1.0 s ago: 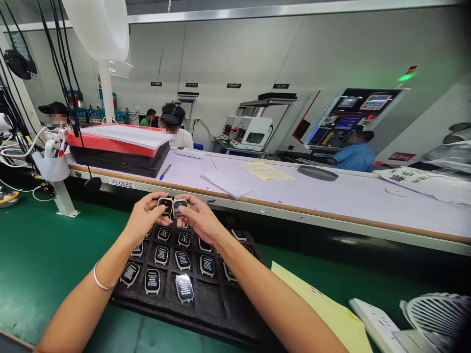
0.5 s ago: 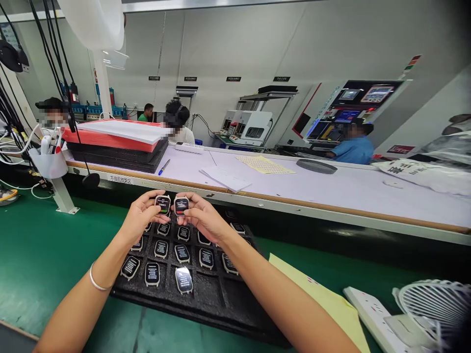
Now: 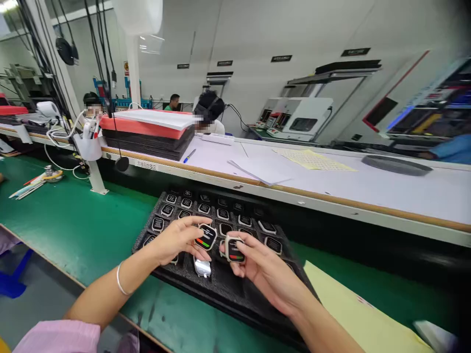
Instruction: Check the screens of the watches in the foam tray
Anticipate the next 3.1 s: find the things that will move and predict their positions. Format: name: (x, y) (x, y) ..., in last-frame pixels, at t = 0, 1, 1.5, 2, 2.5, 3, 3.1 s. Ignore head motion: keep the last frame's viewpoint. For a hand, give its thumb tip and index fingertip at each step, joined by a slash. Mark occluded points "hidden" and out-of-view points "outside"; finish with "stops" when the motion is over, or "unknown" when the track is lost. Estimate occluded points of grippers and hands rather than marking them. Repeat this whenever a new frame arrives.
silver smartwatch with lit screen: (207, 236) (253, 254) (231, 277) stops
silver smartwatch with lit screen: (235, 249) (286, 268) (273, 290) (266, 288) stops
foam tray of lit watches: (217, 245) (217, 245) (217, 245) (217, 245) (216, 232) (113, 244) (95, 245)
left hand: (208, 231)/(211, 219) (276, 269)/(264, 244) (239, 288)/(242, 268) (148, 230)/(134, 216) (143, 233)/(141, 229) (14, 265)/(25, 256) (4, 269)/(17, 258)
right hand: (236, 237)/(227, 234) (301, 271)/(286, 255) (281, 304)/(272, 275) unknown

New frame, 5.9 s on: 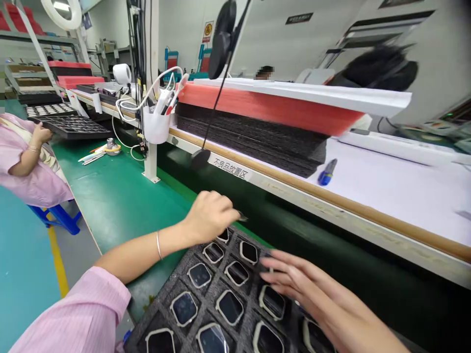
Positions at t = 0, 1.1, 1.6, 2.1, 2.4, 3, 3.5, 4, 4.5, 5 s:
left hand: (230, 212)/(231, 214) (226, 259)/(224, 238) (225, 255)/(222, 236) (230, 259)/(226, 247) (229, 260)/(225, 247) (231, 263)/(226, 249) stops
right hand: (289, 268)/(273, 256) (227, 223)/(226, 224) (226, 223)/(221, 225) (225, 224)/(221, 225) (225, 225)/(219, 225) (226, 222)/(224, 224) stops

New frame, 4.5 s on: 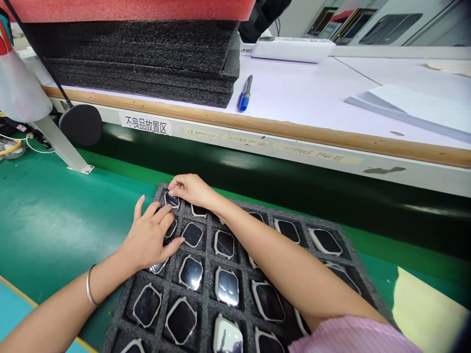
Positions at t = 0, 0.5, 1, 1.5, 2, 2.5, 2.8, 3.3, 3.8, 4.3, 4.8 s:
left hand: (182, 236)/(174, 221) (182, 236)/(175, 220) (183, 237)/(174, 220) (186, 239)/(175, 208) stops

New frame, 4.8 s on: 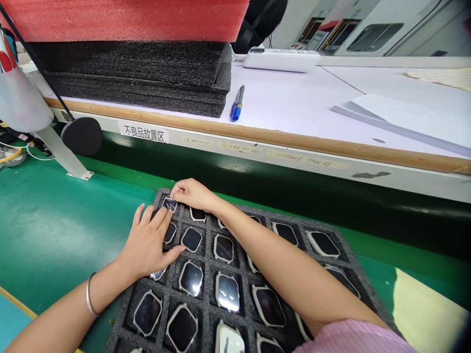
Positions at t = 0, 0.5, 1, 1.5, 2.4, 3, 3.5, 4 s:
foam tray of unlit watches: (239, 284) (239, 284) (239, 284) (217, 304) (247, 321) outside (260, 348) (260, 348)
silver smartwatch with dark screen: (169, 204) (169, 204) (169, 204) (169, 204) (169, 204) (169, 204) (172, 208) (244, 234)
left hand: (183, 245)/(173, 212) (184, 245)/(173, 212) (183, 244)/(173, 210) (181, 242)/(173, 208) (168, 203)/(169, 187) (157, 203)/(159, 192) (176, 213)/(168, 208) (269, 254)/(251, 225)
right hand: (172, 196)/(172, 200) (172, 197)/(173, 194) (181, 213)/(167, 205) (186, 192)/(176, 190) (354, 247)/(323, 243) (339, 256)/(332, 251) (204, 226)/(200, 221) (253, 219)/(232, 214)

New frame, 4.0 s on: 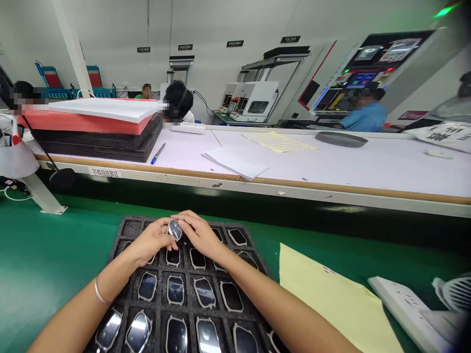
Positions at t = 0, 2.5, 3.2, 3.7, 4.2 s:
silver smartwatch with dark screen: (174, 230) (186, 240) (179, 233) (179, 236) (176, 232)
left hand: (183, 237)/(180, 225) (183, 252)/(185, 229) (180, 245)/(179, 223) (183, 248)/(179, 222) (181, 244)/(176, 221)

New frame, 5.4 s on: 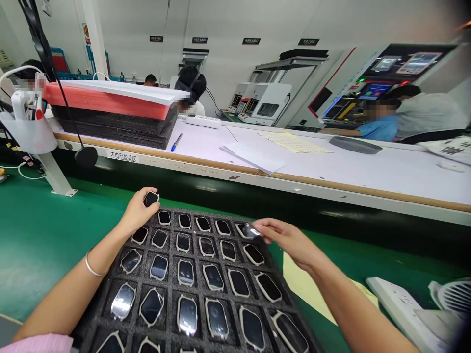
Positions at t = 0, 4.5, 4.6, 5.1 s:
silver smartwatch with dark screen: (151, 199) (138, 219) stops
clear protective film piece: (250, 231) (87, 114) (75, 110) (77, 125)
teal and black hand tool: hidden (273, 203) (282, 162) outside
left hand: (157, 205)/(156, 193) (73, 119)/(66, 114) (64, 110)/(57, 110) (67, 143)/(71, 144)
right hand: (252, 225)/(254, 229) (255, 230)/(236, 207) (213, 170)/(204, 180) (53, 15)/(78, 38)

